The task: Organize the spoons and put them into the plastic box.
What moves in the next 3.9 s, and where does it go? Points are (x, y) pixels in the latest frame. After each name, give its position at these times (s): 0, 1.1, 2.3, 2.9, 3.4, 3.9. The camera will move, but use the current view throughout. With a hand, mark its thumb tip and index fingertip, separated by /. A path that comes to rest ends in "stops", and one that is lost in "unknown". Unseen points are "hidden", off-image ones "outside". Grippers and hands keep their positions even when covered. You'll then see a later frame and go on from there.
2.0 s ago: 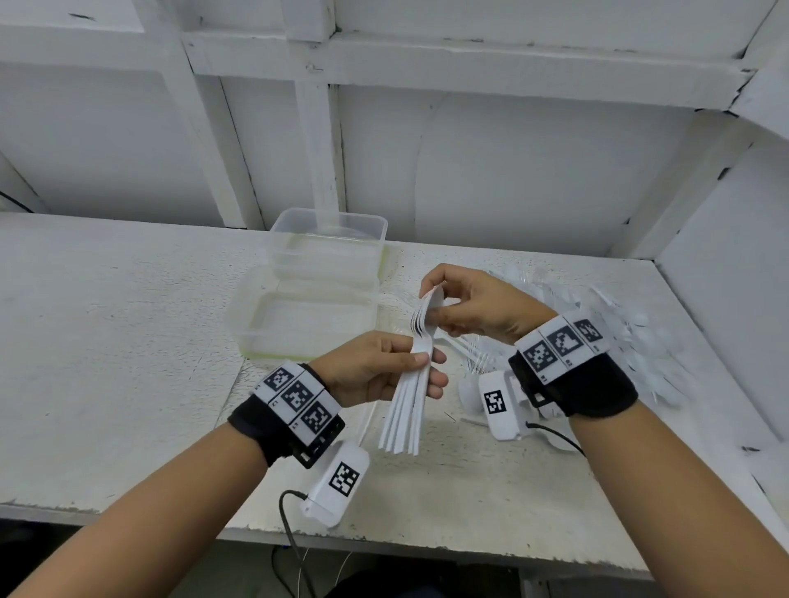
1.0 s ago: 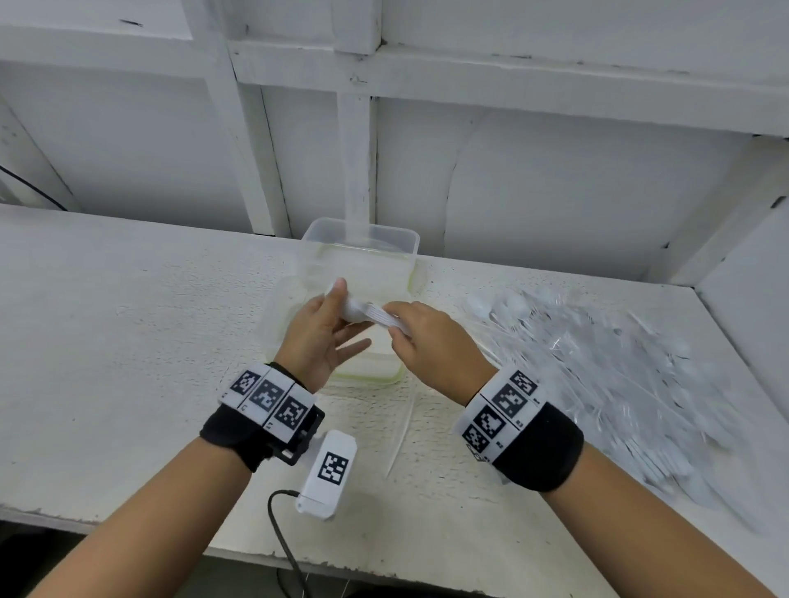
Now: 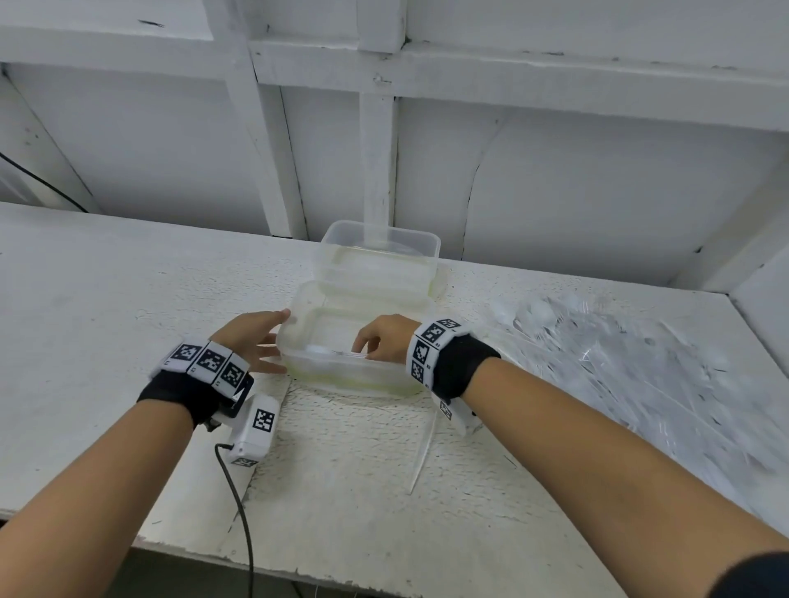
left hand: (293, 318)/(297, 328) (438, 378)/(442, 392) (480, 405)/(471, 382) (510, 411)/(512, 396) (507, 416)/(506, 407) (533, 458)/(542, 426)
right hand: (363, 358)/(355, 353) (527, 385)/(515, 367) (569, 451)/(546, 437) (587, 443)/(576, 439) (595, 502)/(582, 467) (680, 355)/(684, 370)

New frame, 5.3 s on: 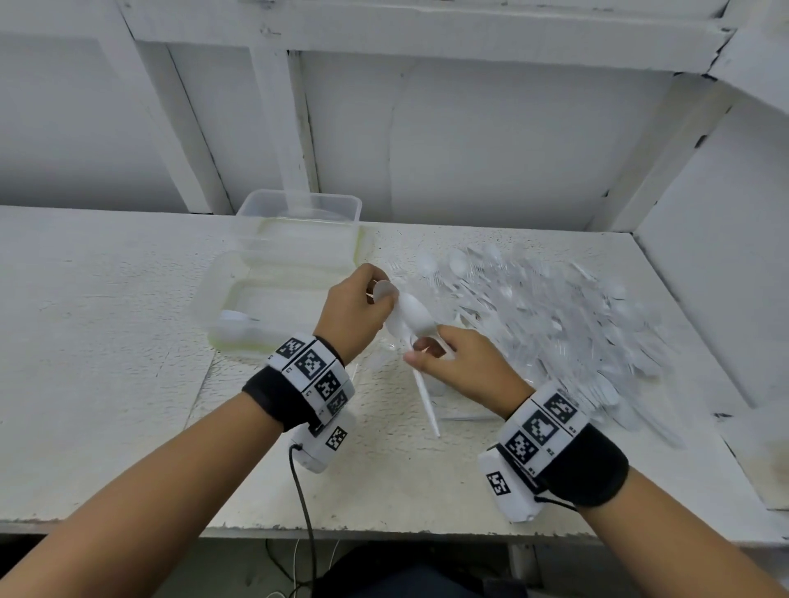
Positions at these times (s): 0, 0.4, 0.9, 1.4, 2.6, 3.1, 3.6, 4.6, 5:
bunch of white plastic spoons: (422, 345) (485, 333) (534, 332) (533, 329) (459, 388) (510, 310) (514, 323) (517, 331) (513, 307)
left hand: (390, 289)/(390, 287) (360, 271)/(369, 274) (459, 331)/(460, 335) (466, 347)/(449, 348) (409, 270)/(391, 280) (442, 354)/(436, 342) (439, 389)/(440, 361) (473, 375)/(480, 365) (445, 282)/(446, 270)
right hand: (405, 348)/(416, 353) (472, 325)/(467, 342) (528, 330)/(529, 358) (523, 330)/(517, 356) (481, 373)/(474, 379) (500, 304)/(495, 325) (507, 315)/(507, 331) (511, 323)/(511, 334) (501, 295)/(498, 309)

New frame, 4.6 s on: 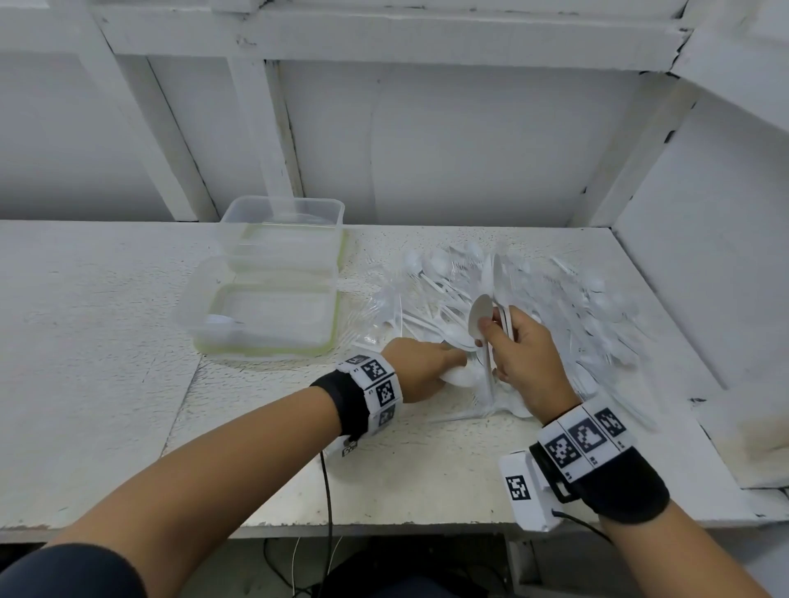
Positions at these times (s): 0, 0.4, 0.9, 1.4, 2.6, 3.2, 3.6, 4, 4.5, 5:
bunch of white plastic spoons: (491, 323) (485, 299) (393, 325) (393, 330) (388, 330) (376, 332) (367, 333) (356, 295) (331, 279) (259, 259)
left hand: (453, 369)/(461, 359) (419, 277)/(419, 266) (393, 285)/(400, 280) (371, 260)/(395, 283) (385, 265)/(427, 282) (364, 266)/(397, 284) (357, 261)/(381, 273) (334, 247)/(358, 264) (327, 251)/(334, 269) (184, 251)/(181, 254)
right hand: (486, 316)/(485, 326) (473, 289)/(471, 302) (393, 294)/(391, 317) (394, 296)/(392, 304) (385, 279)/(395, 287) (393, 301)/(381, 306) (372, 312)/(372, 330) (356, 313)/(358, 296) (358, 299)/(352, 284) (282, 262)/(279, 257)

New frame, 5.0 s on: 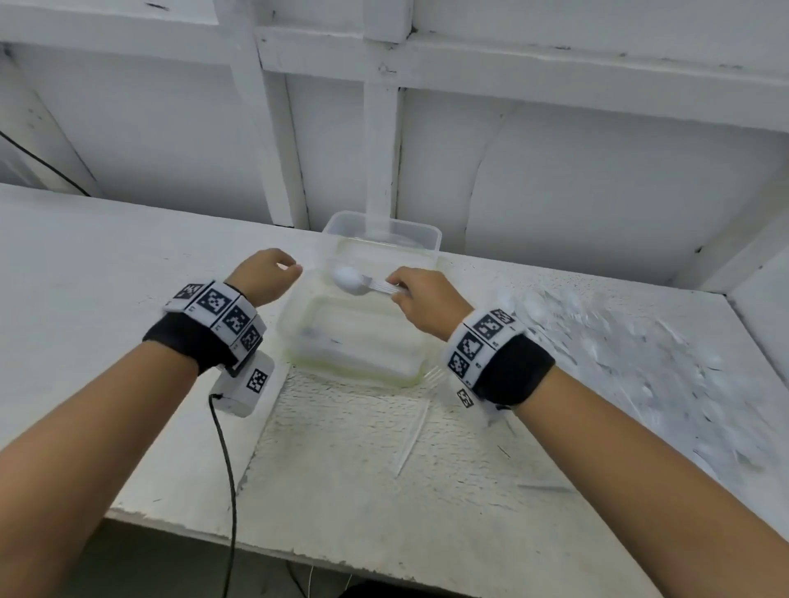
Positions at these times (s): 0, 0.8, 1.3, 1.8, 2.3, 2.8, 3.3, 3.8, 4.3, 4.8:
bunch of white plastic spoons: (372, 285) (343, 338) stops
left hand: (301, 264)/(294, 265) (302, 294)/(300, 301) (293, 280)/(291, 277) (528, 398)/(527, 399) (560, 482)/(565, 461) (481, 419)/(496, 412) (516, 408)/(507, 382) (513, 398)/(513, 409) (459, 377)/(459, 384) (519, 363)/(512, 371)
right hand: (393, 290)/(386, 283) (362, 341)/(357, 332) (368, 328)/(364, 316) (561, 407)/(547, 381) (638, 476)/(622, 453) (651, 556)/(641, 510) (619, 504)/(622, 499) (570, 362)/(561, 383) (546, 394)/(562, 387) (624, 343)/(605, 322)

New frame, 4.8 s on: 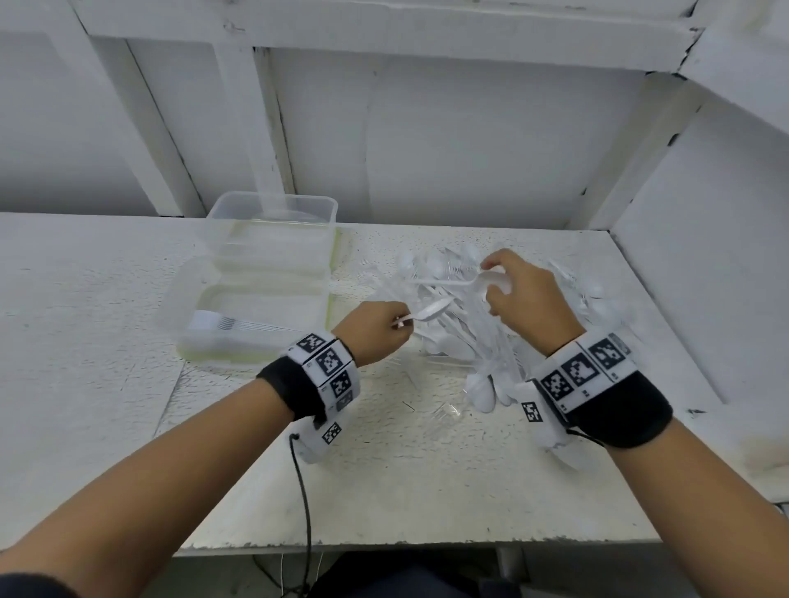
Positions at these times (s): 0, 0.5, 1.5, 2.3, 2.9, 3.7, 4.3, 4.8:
bunch of white plastic spoons: (475, 284) (529, 270) (437, 341) (521, 269) (444, 330) (435, 257) (385, 301) (384, 306)
left hand: (409, 318)/(406, 327) (423, 333)/(423, 330) (368, 285)/(372, 294) (415, 351)/(400, 358) (341, 266)/(351, 286) (338, 277)/(350, 294) (356, 287)/(373, 290) (360, 281)/(378, 287)
right hand: (494, 283)/(478, 266) (536, 242)/(537, 244) (430, 341)/(431, 337) (507, 239)/(499, 242) (438, 343)/(440, 330) (417, 254)/(420, 255) (390, 288)/(387, 281) (376, 295)/(374, 303)

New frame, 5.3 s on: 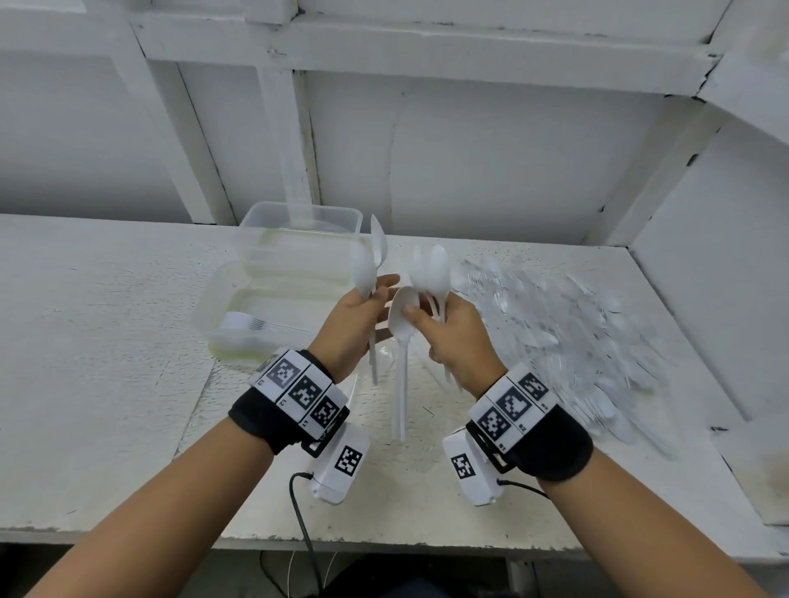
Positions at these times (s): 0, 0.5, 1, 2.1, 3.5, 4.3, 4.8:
bunch of white plastic spoons: (404, 321) (419, 314) (433, 321) (411, 347) (402, 341) (401, 334) (355, 302)
left hand: (385, 286)/(405, 281) (405, 301)/(406, 306) (373, 288)/(368, 313) (417, 338)/(436, 343) (411, 323)/(424, 332) (406, 321)/(413, 325) (369, 297)/(376, 306)
right hand: (407, 300)/(405, 293) (426, 278)/(425, 286) (442, 277)/(460, 300) (415, 289)/(421, 298) (412, 310)/(397, 307) (425, 276)/(385, 292) (371, 327)/(373, 295)

